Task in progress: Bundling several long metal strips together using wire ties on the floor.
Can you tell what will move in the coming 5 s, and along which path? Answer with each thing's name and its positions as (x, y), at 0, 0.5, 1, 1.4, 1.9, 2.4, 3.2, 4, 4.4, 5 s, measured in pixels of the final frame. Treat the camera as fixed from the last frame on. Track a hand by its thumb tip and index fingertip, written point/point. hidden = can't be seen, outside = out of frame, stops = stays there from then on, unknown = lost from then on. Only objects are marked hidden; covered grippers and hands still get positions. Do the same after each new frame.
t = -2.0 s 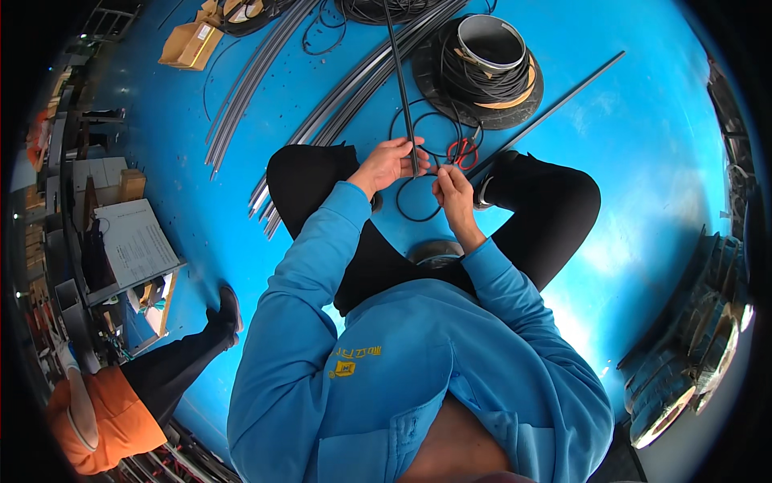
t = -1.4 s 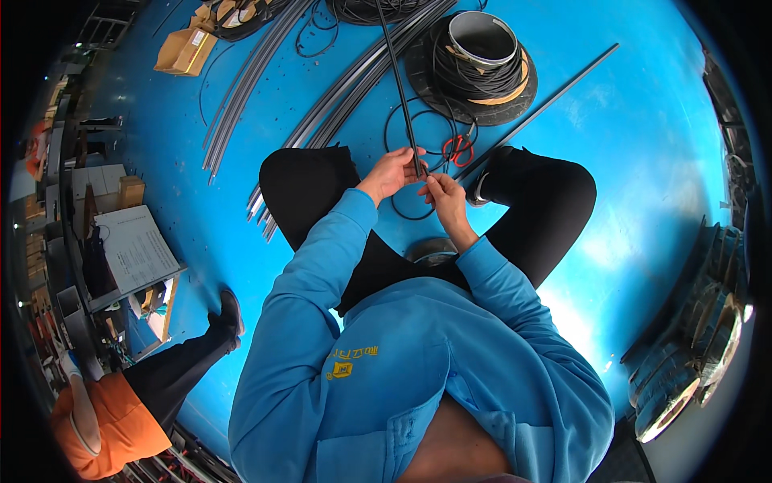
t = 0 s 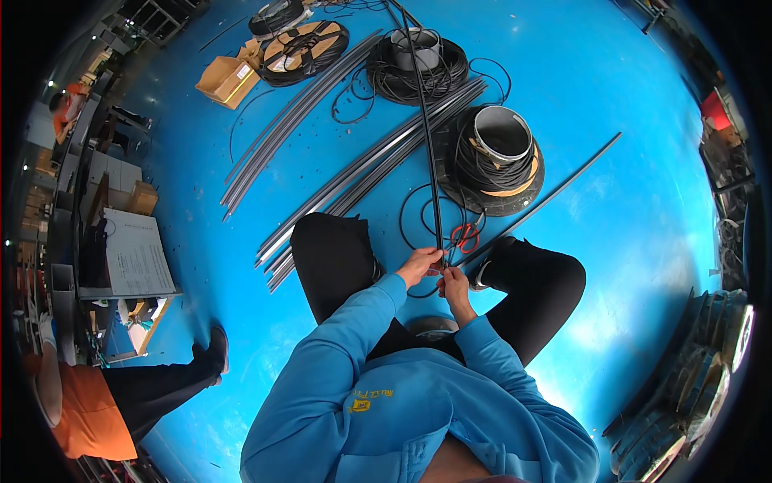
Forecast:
long black metal strip: (429, 145) (430, 148) (439, 176) (438, 179) (431, 155) (429, 134) (426, 138) (422, 129) (429, 143) (425, 143)
left hand: (440, 251)/(446, 254) (442, 251)/(447, 253) (443, 237)/(450, 239) (443, 238)/(452, 240) (444, 237)/(451, 239) (453, 235)/(458, 234) (448, 234)/(451, 235) (446, 232)/(449, 233) (449, 238)/(453, 238) (449, 238)/(451, 239)
right hand: (447, 270)/(441, 272) (448, 269)/(442, 272) (457, 265)/(449, 267) (455, 267)/(449, 268) (454, 259)/(460, 251) (459, 248)/(458, 244) (452, 259)/(453, 239) stops

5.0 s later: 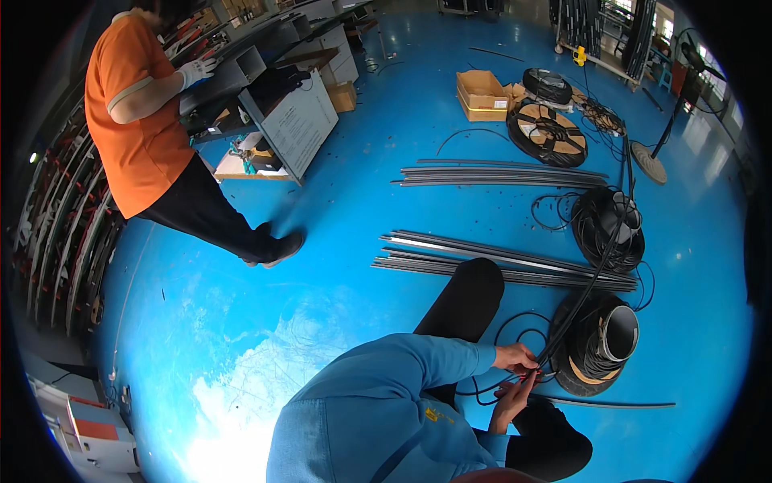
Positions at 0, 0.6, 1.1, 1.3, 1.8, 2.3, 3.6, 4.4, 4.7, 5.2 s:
long black metal strip: (584, 295) (584, 302) (585, 300) (585, 299) (584, 297) (583, 298) (578, 303) (575, 312) (575, 312) (580, 307)
black rubber cord: (473, 394) (473, 403) (473, 396) (472, 398) (470, 398) (469, 398) (481, 394) (484, 393) (486, 391) (545, 336)

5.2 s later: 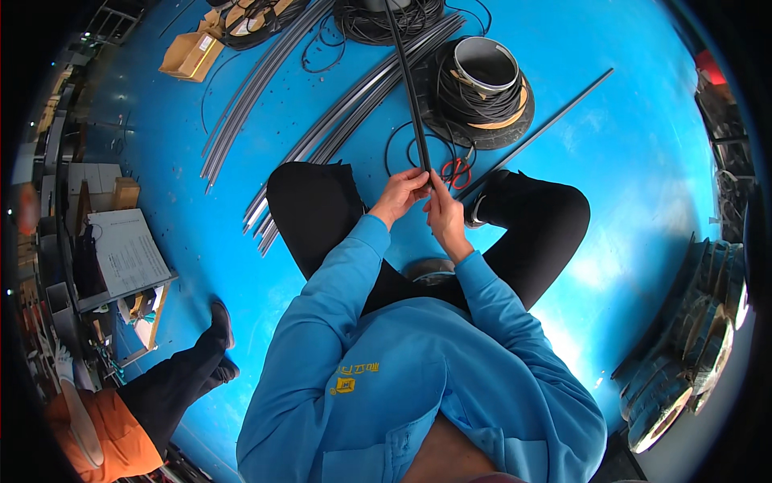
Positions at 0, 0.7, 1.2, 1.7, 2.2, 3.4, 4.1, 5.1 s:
long black metal strip: (410, 91) (412, 90) (404, 77) (401, 71) (408, 77) (412, 94) (407, 80) (401, 70)
black rubber cord: (410, 147) (412, 147) (419, 204) (420, 203) (427, 198) (406, 150) (409, 155) (425, 205)
left hand: (424, 173)/(431, 170) (423, 169)/(430, 167) (428, 165)/(433, 166) (430, 159)/(433, 160) (438, 166)/(441, 167) (428, 170)/(434, 169) (425, 170)/(432, 169) (427, 156)/(433, 157)
right hand: (431, 200)/(433, 176) (433, 207)/(434, 180) (437, 200)/(435, 176) (438, 198)/(437, 176) (445, 188)/(445, 170) (436, 193)/(437, 176) (434, 199)/(436, 177) (439, 202)/(438, 184)

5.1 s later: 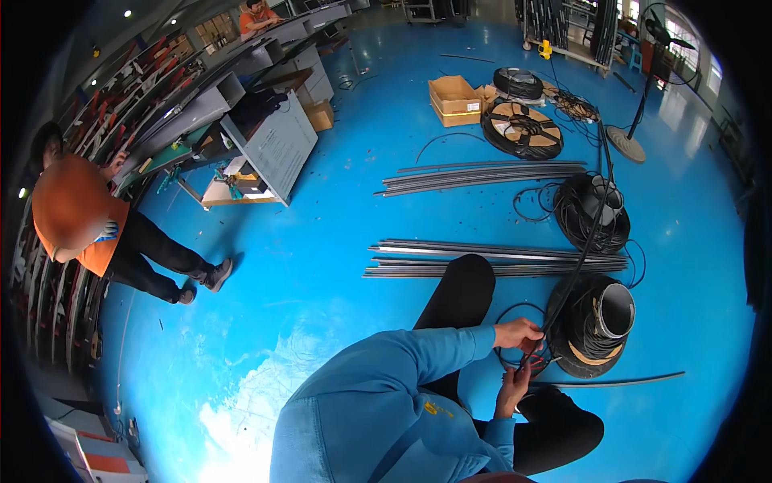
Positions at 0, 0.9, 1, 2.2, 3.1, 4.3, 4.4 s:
long black metal strip: (577, 270) (568, 257) (565, 256) (563, 267) (567, 268) (565, 291) (567, 283)
black rubber cord: (505, 362) (501, 356) (499, 357) (464, 381) hidden (473, 395) (474, 394)
left hand: (541, 335)/(542, 338) (529, 316)/(529, 320) (527, 322)/(527, 326) (524, 338)/(522, 342) (527, 339)/(525, 343) (530, 354)/(532, 354) (528, 354)/(531, 355)
right hand: (516, 369)/(525, 357) (536, 359)/(543, 344) (525, 357)/(533, 343) (517, 353)/(507, 354) unknown

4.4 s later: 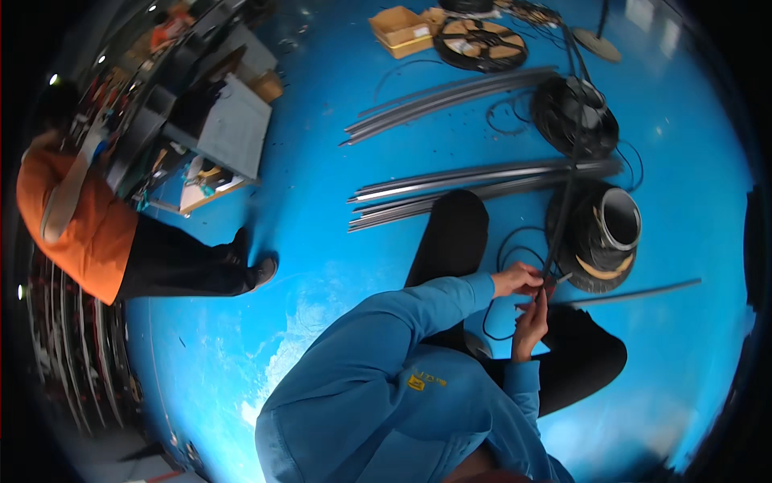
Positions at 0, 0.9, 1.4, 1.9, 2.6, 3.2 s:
black rubber cord: (487, 333) (503, 326) (501, 315) (500, 326) (516, 296) (513, 297)
right hand: (533, 303)/(542, 289) (534, 294)/(547, 279) (533, 292)/(543, 278) (532, 293)/(545, 278) (535, 289)/(547, 274) (535, 287)/(545, 273)

